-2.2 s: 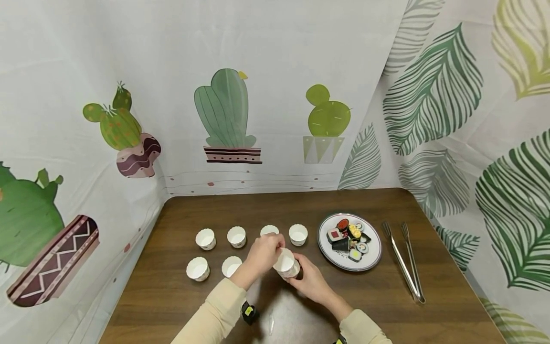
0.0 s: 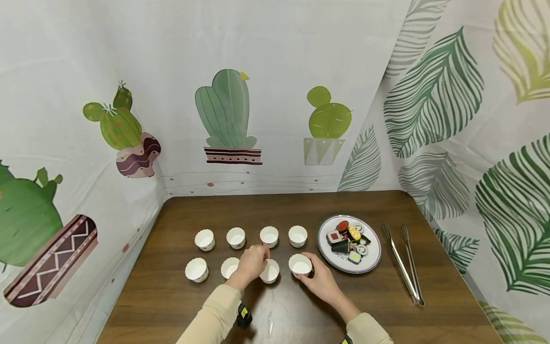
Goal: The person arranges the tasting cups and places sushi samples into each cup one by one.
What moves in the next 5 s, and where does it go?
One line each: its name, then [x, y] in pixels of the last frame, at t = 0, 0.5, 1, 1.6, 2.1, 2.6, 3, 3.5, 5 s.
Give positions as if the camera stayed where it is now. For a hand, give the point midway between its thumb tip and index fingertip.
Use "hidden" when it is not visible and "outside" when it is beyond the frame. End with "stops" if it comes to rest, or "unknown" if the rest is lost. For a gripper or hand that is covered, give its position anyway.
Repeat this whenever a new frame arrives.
left hand: [267, 261] [267, 261] [268, 261] [267, 259] [261, 259] [252, 260] [245, 258] [232, 257] [206, 240]
right hand: [302, 266] [303, 268] [305, 269] [305, 269] [306, 270] [306, 270] [309, 272] [314, 272] [345, 268]

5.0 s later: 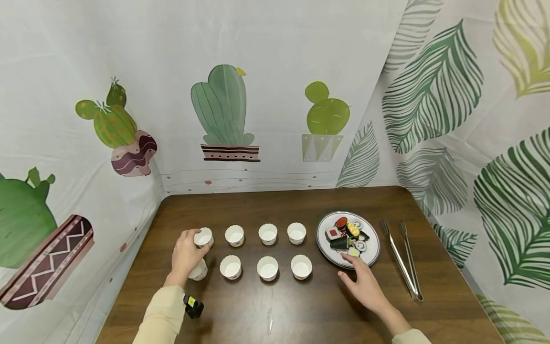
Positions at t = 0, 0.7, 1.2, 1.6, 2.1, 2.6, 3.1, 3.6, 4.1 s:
right hand: [344, 265] [378, 259] [394, 259] [403, 261] [409, 263] [413, 270] stops

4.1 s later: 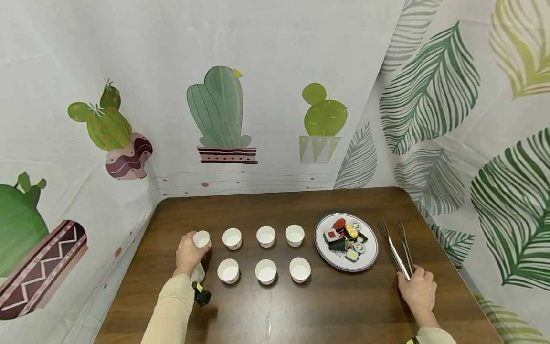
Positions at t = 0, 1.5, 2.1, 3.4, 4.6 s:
metal tongs: [401, 260] [406, 259] [412, 254] [394, 261] [386, 263]
right hand: [413, 273] [420, 271] [429, 268] [414, 271] [402, 271]

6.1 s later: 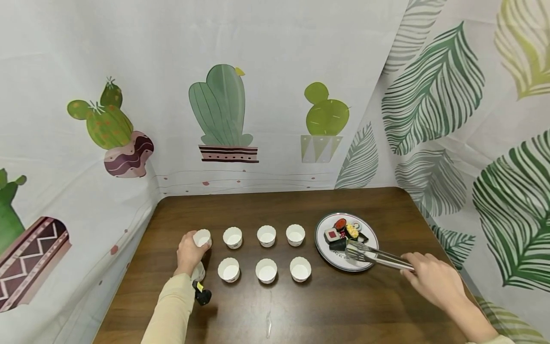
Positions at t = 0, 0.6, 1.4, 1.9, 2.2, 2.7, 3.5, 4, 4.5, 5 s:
metal tongs: [384, 258] [373, 249] [350, 241] [329, 236] [320, 232] [305, 228] [279, 228] [262, 225] [247, 224] [231, 229]
sushi roll with yellow-green center: [352, 249] [341, 243] [318, 235] [298, 232] [289, 229] [276, 225] [251, 227] [235, 227] [221, 226] [207, 231]
right hand: [405, 267] [394, 256] [367, 246] [347, 239] [336, 236] [320, 230] [293, 229] [276, 225] [262, 225] [247, 228]

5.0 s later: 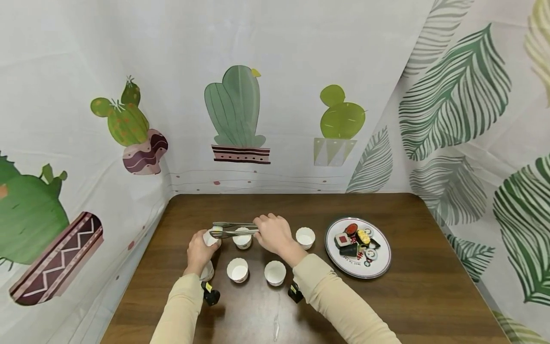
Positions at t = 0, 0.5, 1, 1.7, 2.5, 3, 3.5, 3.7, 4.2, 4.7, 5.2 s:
metal tongs: [242, 229] [238, 230] [235, 231] [234, 233] [237, 232] [241, 232] [260, 236] [270, 237] [296, 240] [327, 244] [356, 248]
right hand: [258, 229] [253, 232] [250, 233] [250, 235] [253, 234] [257, 234] [277, 238] [287, 240] [313, 245] [344, 250] [374, 256]

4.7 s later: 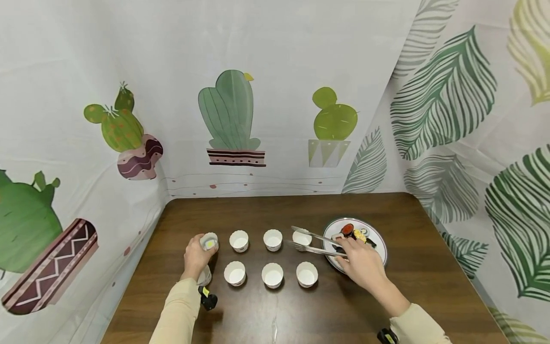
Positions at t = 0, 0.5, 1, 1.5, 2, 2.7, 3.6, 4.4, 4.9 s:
metal tongs: [323, 245] [352, 248] [373, 253] [378, 257] [383, 258] [380, 253] [379, 251] [382, 253] [381, 256]
right hand: [340, 250] [370, 255] [391, 260] [399, 264] [402, 264] [399, 257] [400, 255] [402, 258] [400, 261]

